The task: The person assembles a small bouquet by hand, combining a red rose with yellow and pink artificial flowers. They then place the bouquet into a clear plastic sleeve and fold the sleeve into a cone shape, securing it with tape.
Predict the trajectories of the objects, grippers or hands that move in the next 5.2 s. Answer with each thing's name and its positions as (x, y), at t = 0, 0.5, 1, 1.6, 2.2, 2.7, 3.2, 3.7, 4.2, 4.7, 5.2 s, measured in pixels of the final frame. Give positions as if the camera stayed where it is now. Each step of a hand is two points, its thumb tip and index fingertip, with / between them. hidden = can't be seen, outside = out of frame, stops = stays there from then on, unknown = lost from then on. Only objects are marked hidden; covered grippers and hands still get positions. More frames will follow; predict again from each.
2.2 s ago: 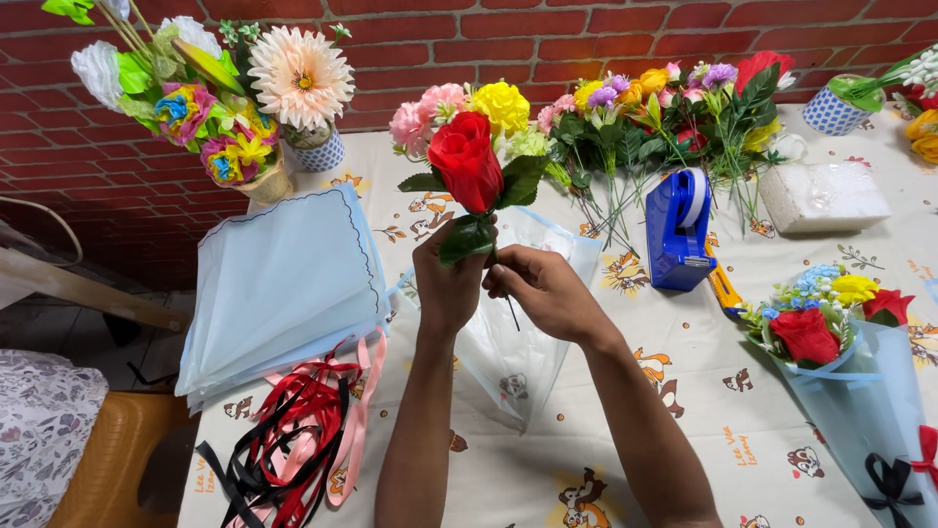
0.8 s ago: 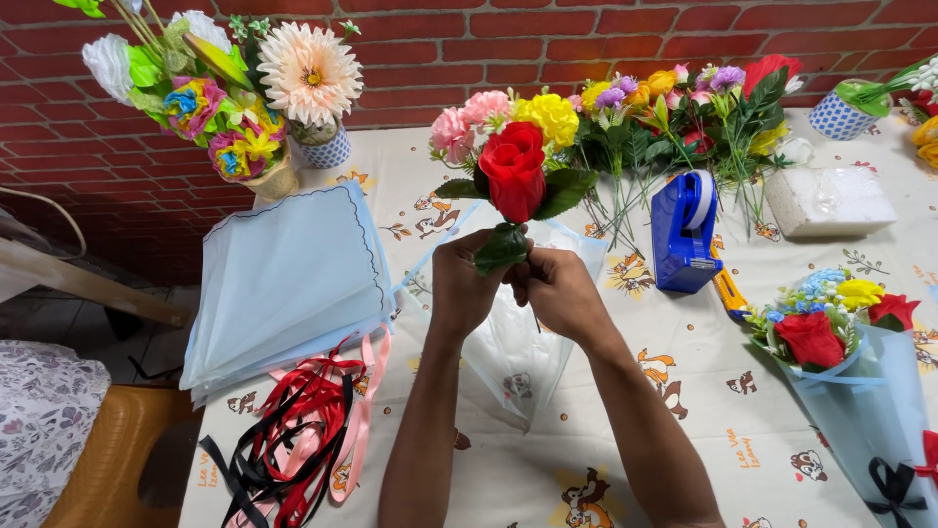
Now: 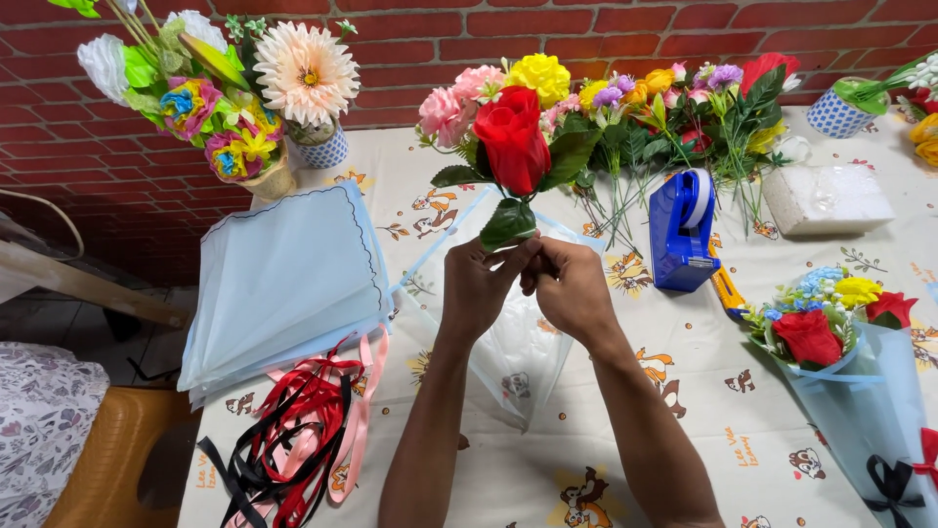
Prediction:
red rose bouquet with yellow and pink flowers: (510, 161) (505, 160) (564, 166) (589, 155) (607, 150) (613, 148) (594, 146) (573, 141) (576, 141) stops
left hand: (536, 243)/(536, 239) (531, 241)/(532, 239) (561, 265)/(565, 258) (573, 278)/(574, 271) (566, 274)/(577, 276) (570, 268)/(583, 274) (566, 264)/(578, 268) (551, 250)/(566, 264) (552, 252)/(567, 264) (553, 253)/(567, 269) (554, 259)/(566, 267)
right hand: (539, 264)/(519, 276) (563, 232)/(550, 233) (544, 243)/(542, 250) (555, 230)/(548, 224) (572, 217)/(563, 210) (577, 212)/(568, 207) (580, 209)/(559, 209) (724, 216)/(719, 237) (702, 251)/(703, 257) (706, 252)/(706, 257) (704, 282)/(706, 288)

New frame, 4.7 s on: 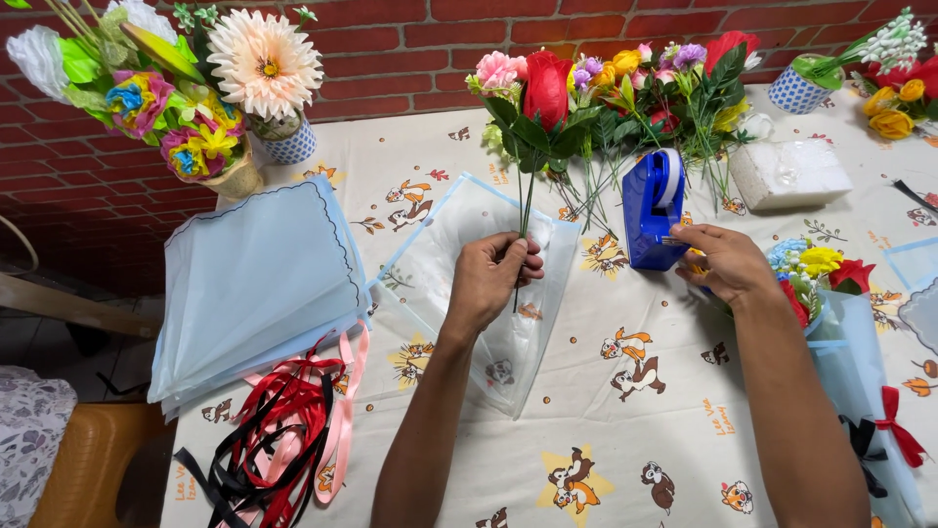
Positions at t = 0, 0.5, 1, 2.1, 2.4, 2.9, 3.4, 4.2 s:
red rose bouquet with yellow and pink flowers: (542, 126) (544, 129) (575, 138) (595, 154) (596, 159) (594, 155) (606, 179) (595, 157)
left hand: (522, 239)/(537, 254) (523, 245)/(536, 253) (537, 255)/(549, 261) (541, 262)/(554, 269) (541, 265)/(553, 274) (532, 263)/(542, 270) (531, 270)/(537, 280) (521, 260)/(534, 269)
right hand: (672, 231)/(673, 235) (672, 260)/(674, 266) (598, 259)/(590, 246) (551, 249)/(565, 229) (547, 253)/(567, 236) (561, 242)/(563, 236) (539, 254)/(535, 256) (552, 240)/(555, 236)

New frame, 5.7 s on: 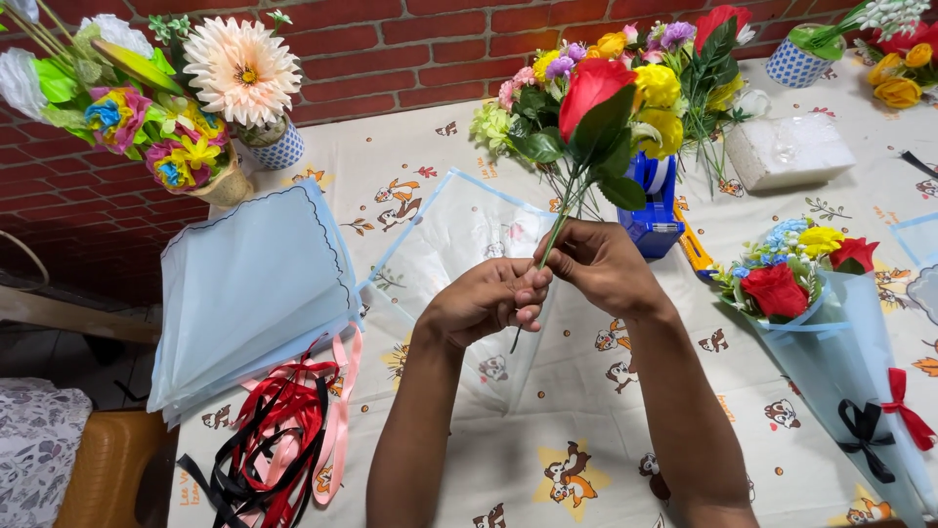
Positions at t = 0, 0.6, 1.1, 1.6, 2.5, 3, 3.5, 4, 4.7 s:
red rose bouquet with yellow and pink flowers: (604, 138) (589, 143) (579, 137) (571, 134) (556, 131) (574, 134) (572, 135) (574, 136) (566, 134)
left hand: (535, 271)/(541, 289) (541, 267)/(543, 278) (542, 268)/(547, 278) (539, 266)/(546, 275) (544, 264)/(547, 277) (546, 269)/(553, 273) stops
right hand: (538, 254)/(533, 259) (540, 253)/(544, 266) (543, 249)/(546, 262) (553, 238)/(554, 236) (532, 250)/(529, 265) (539, 250)/(534, 254) (541, 247)/(533, 243) (540, 251)/(530, 255) (542, 250)/(545, 258)

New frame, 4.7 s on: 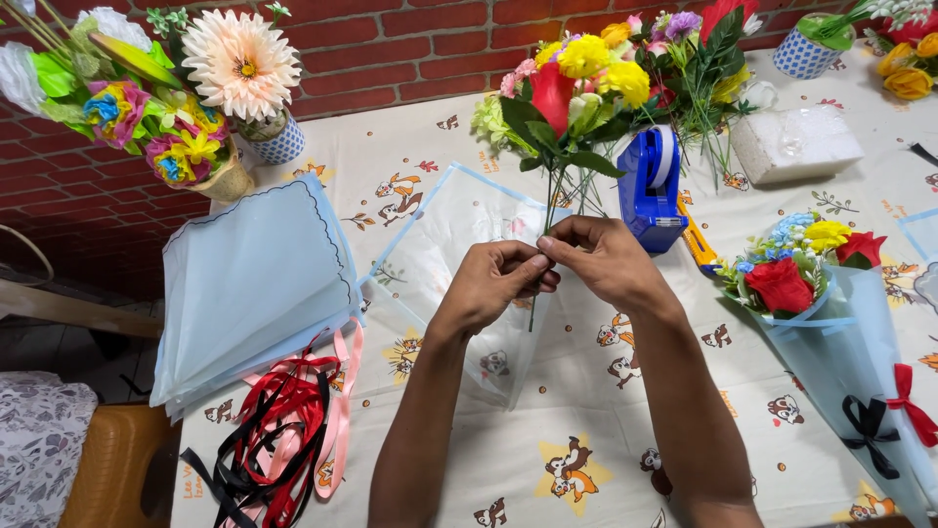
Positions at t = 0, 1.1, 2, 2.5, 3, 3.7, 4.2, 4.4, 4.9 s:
red rose bouquet with yellow and pink flowers: (569, 123) (577, 134) (485, 190) (489, 191) (467, 183) (466, 183) (462, 177) (463, 182) (455, 201)
left hand: (547, 258)/(550, 261) (556, 268)/(552, 267) (508, 237)/(502, 233) (515, 239)/(502, 239) (497, 225)/(493, 229) (495, 227)/(492, 224) (498, 225)/(485, 215) (491, 231)/(485, 230) (473, 237)/(456, 232)
right hand: (544, 242)/(547, 250) (538, 238)/(542, 236) (496, 280)/(498, 277) (493, 275)/(497, 276) (491, 293)/(491, 281) (486, 295)/(487, 286) (490, 287)/(492, 280) (483, 286)/(484, 281) (472, 284)/(476, 270)

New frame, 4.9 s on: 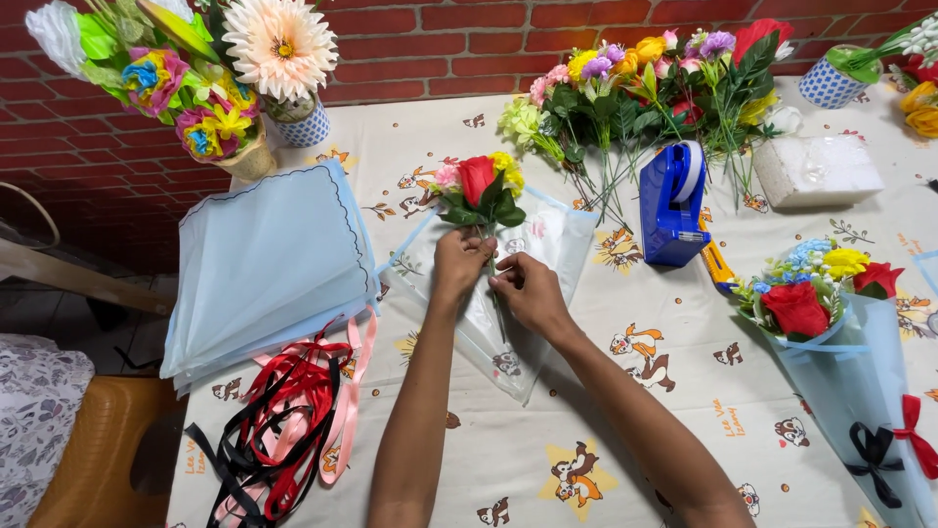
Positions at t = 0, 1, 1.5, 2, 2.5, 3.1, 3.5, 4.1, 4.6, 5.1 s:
red rose bouquet with yellow and pink flowers: (482, 198) (491, 195) (487, 194) (492, 187) (504, 189) stops
left hand: (497, 235)/(477, 229) (502, 243)/(487, 227) (498, 236)/(490, 230) (501, 255)/(492, 226) (499, 263)/(504, 242) (512, 276)/(505, 243) (518, 283)/(506, 241) (518, 280)/(505, 240) (518, 278)/(505, 240) (518, 284)/(505, 249)
right hand: (493, 282)/(497, 268) (497, 276)/(496, 259) (529, 297)/(531, 278) (532, 309)/(527, 279) stops

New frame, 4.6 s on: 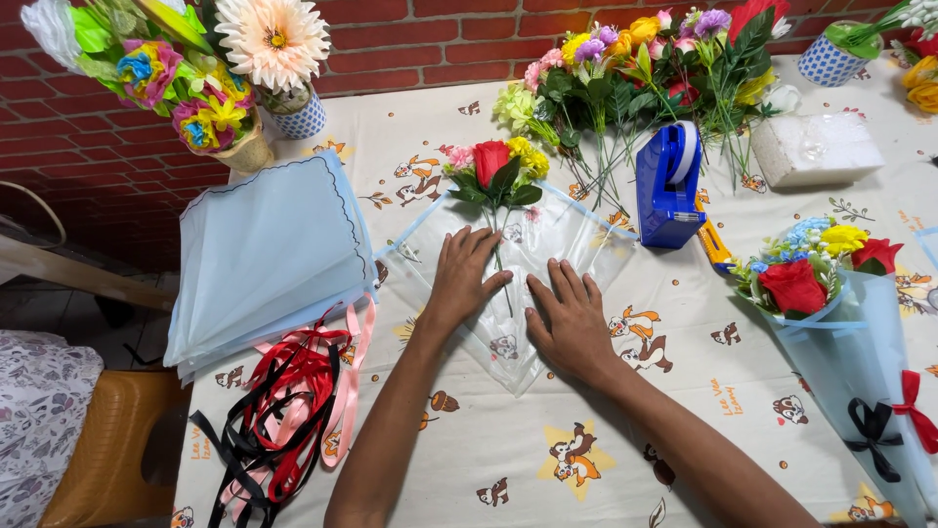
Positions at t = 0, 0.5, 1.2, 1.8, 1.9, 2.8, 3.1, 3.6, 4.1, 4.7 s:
left hand: (512, 271)/(499, 233) (513, 277)/(500, 242) (515, 289)/(501, 244) (514, 299)/(504, 241) (514, 301)/(504, 243) unknown

